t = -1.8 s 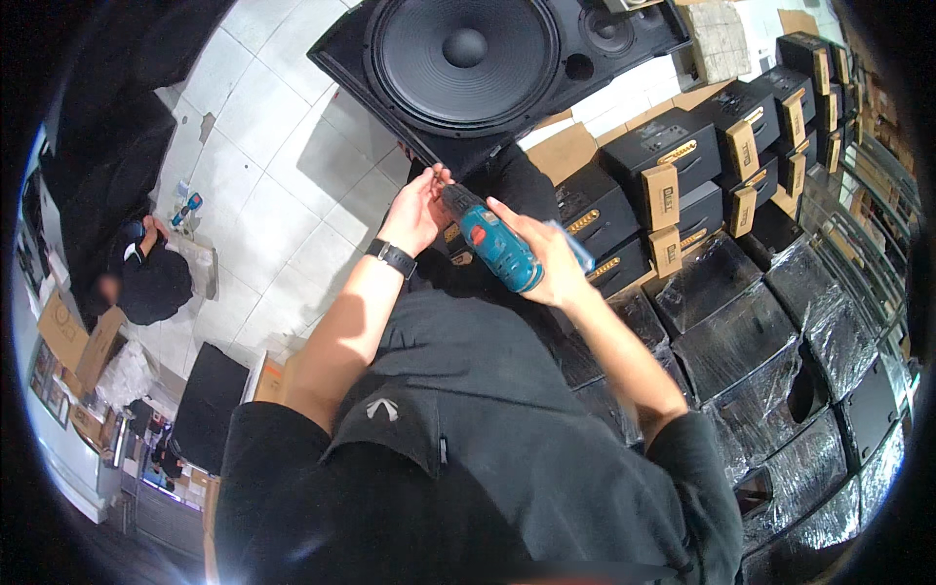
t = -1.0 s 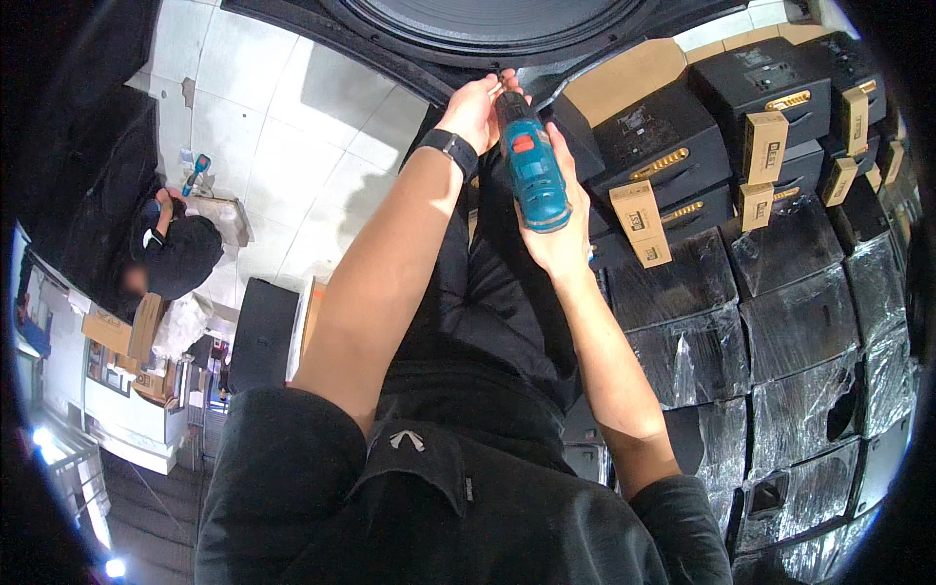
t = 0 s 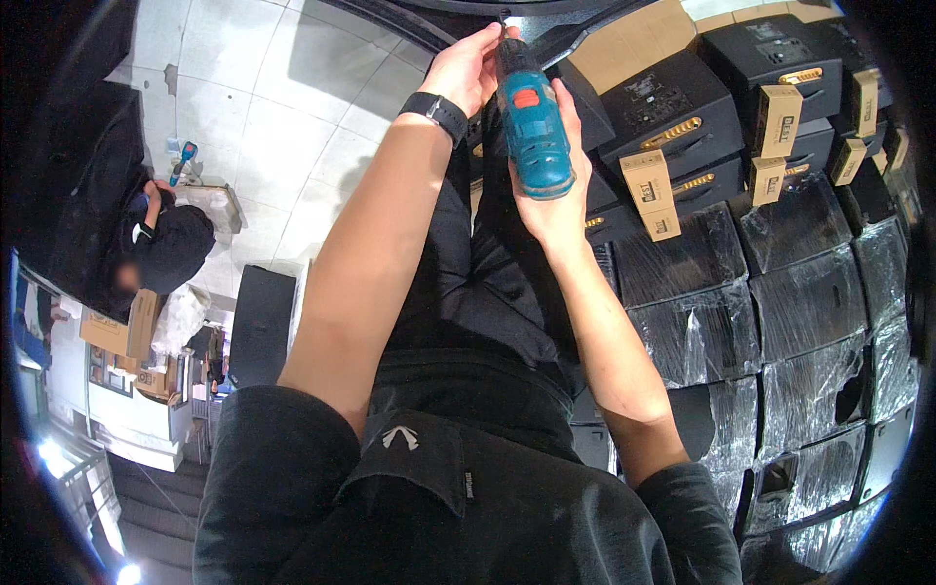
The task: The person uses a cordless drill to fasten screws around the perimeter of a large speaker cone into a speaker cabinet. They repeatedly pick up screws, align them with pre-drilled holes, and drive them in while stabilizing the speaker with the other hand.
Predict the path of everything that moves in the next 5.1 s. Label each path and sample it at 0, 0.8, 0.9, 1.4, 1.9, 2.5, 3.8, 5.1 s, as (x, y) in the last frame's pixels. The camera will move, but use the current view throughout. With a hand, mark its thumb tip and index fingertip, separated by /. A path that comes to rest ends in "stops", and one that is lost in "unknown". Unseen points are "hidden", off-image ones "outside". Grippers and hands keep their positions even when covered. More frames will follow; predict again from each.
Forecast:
teal cordless drill: (534, 127) (542, 109) (537, 107) (529, 110) (530, 110) (527, 105) (533, 110) (535, 108)
left hand: (490, 20)/(511, 29) (500, 15)/(520, 23) (502, 15)/(521, 24) (505, 23)/(523, 31) (507, 20)/(525, 29) (564, 99)/(582, 67) (559, 152)/(577, 122) (563, 150)/(572, 121)
right hand: (511, 154)/(558, 83) (516, 132)/(571, 66) (512, 131)/(567, 66) (510, 142)/(562, 69) (514, 138)/(564, 64) (500, 114)/(546, 52) (497, 129)/(508, 111) (498, 121)/(529, 63)

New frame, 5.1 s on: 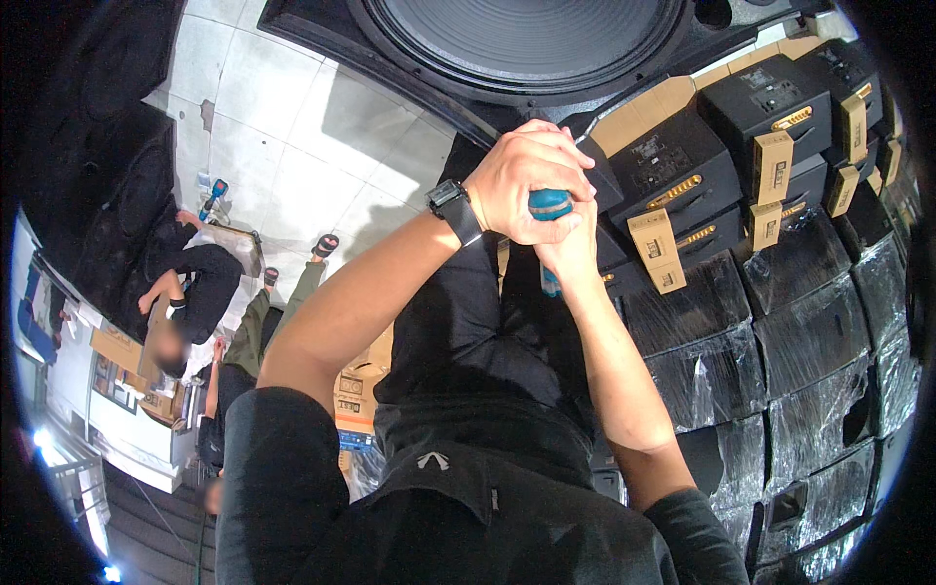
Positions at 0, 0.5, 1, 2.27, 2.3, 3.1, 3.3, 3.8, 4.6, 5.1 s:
teal cordless drill: (547, 187) (546, 185) (545, 185) (543, 188) (544, 188) (595, 219) (687, 234) (681, 277) (651, 252) (644, 261)
left hand: (569, 223)/(577, 199) (569, 217)/(578, 196) (571, 219)/(577, 195) (574, 214)/(580, 193) (575, 214)/(581, 192) (654, 107)/(650, 84) outside unknown
right hand: (518, 197)/(542, 146) (522, 192)/(547, 136) (523, 192)/(540, 142) (529, 194)/(538, 148) (529, 194)/(539, 147) (587, 240)/(623, 167) (665, 248)/(722, 191) (666, 293)/(700, 263) (632, 271)/(659, 246) (627, 278)/(655, 253)

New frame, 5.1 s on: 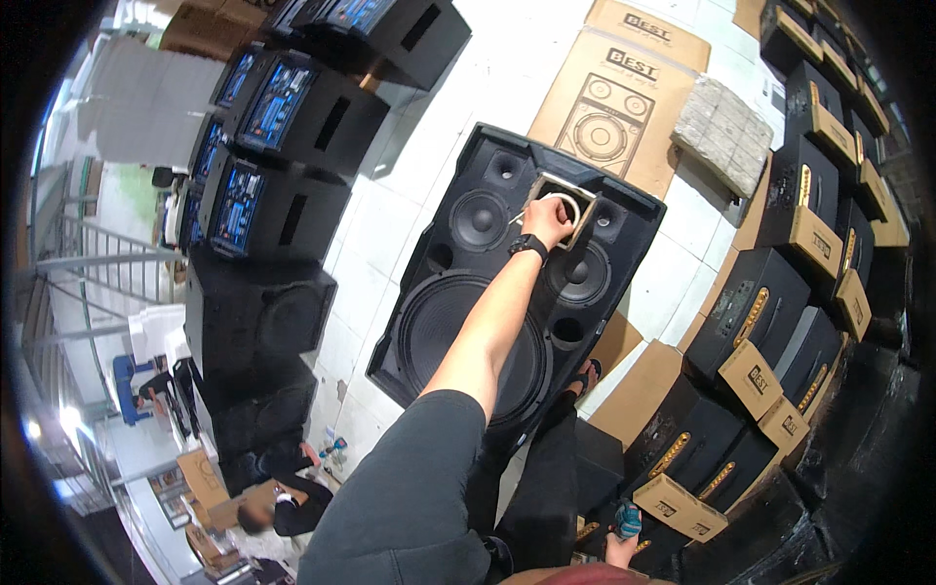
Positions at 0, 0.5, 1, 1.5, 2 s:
teal cordless drill: (627, 519) (629, 478) (432, 490) (405, 503) (425, 516)
small black screw: hidden hidden hidden (364, 439) (393, 443)
left hand: (568, 225)/(561, 218) (477, 364)/(483, 368) (350, 424)/(361, 423) (352, 432)/(366, 430) (380, 434)/(395, 437)
right hand: (610, 535)/(639, 511) (610, 498)/(638, 465) (423, 503)/(423, 464) (393, 507)/(403, 472) (420, 515)/(419, 485)

